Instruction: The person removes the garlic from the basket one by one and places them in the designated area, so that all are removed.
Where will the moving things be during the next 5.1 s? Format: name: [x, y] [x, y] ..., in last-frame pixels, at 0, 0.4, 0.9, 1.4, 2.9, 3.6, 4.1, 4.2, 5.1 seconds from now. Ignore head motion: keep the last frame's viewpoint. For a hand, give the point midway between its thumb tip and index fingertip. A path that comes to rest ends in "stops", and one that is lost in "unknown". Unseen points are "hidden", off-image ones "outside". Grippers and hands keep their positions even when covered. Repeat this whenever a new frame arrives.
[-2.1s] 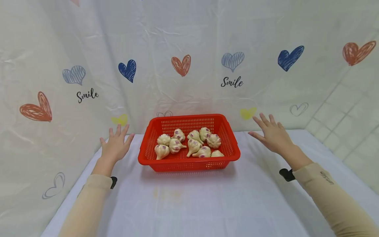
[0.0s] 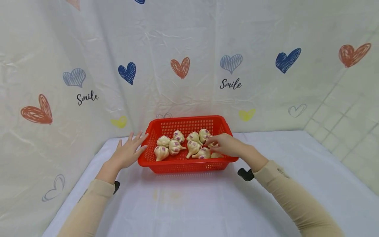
purple-streaked garlic bulb: [203, 153] [203, 153] [202, 153] [201, 153] [207, 142] [214, 133] [230, 125] [233, 124] [250, 125]
right hand: [212, 149] [209, 153] [207, 154] [202, 154] [210, 141] [219, 133] [236, 124] [239, 124] [256, 124]

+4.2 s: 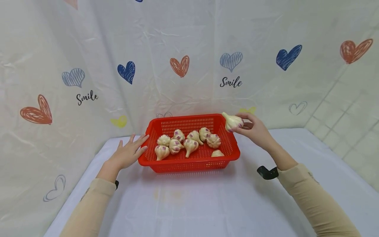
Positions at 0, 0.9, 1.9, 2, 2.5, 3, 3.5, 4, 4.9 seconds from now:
purple-streaked garlic bulb: [233, 122] [251, 124] [256, 132] [256, 132] [257, 136] [256, 139] stops
right hand: [239, 122] [256, 123] [262, 131] [262, 132] [264, 136] [262, 138] stops

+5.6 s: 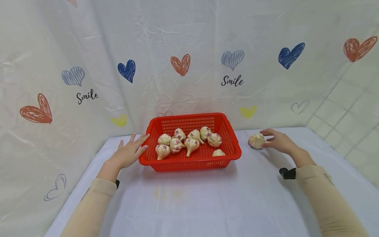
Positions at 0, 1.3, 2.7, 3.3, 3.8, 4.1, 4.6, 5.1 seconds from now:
pale garlic bulb: [219, 153] [219, 153] [219, 153] [217, 153] [216, 153] [215, 152] [213, 151] [213, 143]
right hand: [266, 139] [242, 136] [219, 154] [218, 155] [219, 154] [218, 154] [216, 155] [216, 144]

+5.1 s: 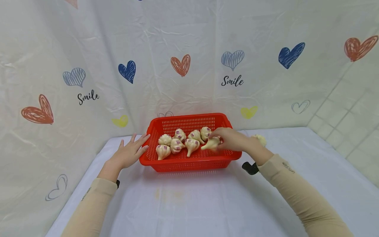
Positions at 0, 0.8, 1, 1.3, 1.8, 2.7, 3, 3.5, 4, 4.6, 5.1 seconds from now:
pale garlic bulb: [213, 143] [223, 131] [231, 127] [242, 123] [261, 119] [279, 125] [281, 128] [283, 134] [281, 138] [278, 141] [278, 141]
right hand: [217, 144] [229, 132] [237, 126] [250, 122] [269, 118] [286, 122] [288, 126] [291, 131] [289, 137] [286, 140] [286, 140]

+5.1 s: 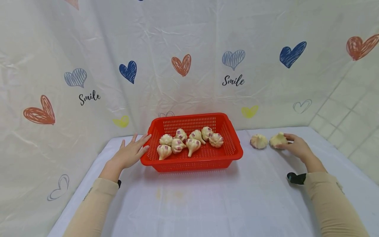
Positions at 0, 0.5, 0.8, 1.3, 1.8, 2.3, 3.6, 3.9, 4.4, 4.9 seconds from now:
right hand: [287, 139] [288, 140] [288, 140] [297, 139] [303, 127] [283, 119] [232, 128] [225, 131] [221, 135] [219, 138]

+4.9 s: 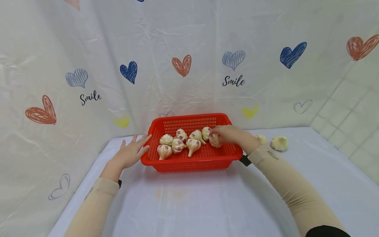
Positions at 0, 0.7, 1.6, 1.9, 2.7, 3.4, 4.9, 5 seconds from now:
purple-streaked garlic bulb: [216, 140] [214, 144] [216, 145] [215, 140] [223, 133] [236, 129] [289, 122] [291, 122]
right hand: [220, 138] [217, 143] [216, 144] [215, 140] [226, 134] [241, 131] [295, 123] [296, 123]

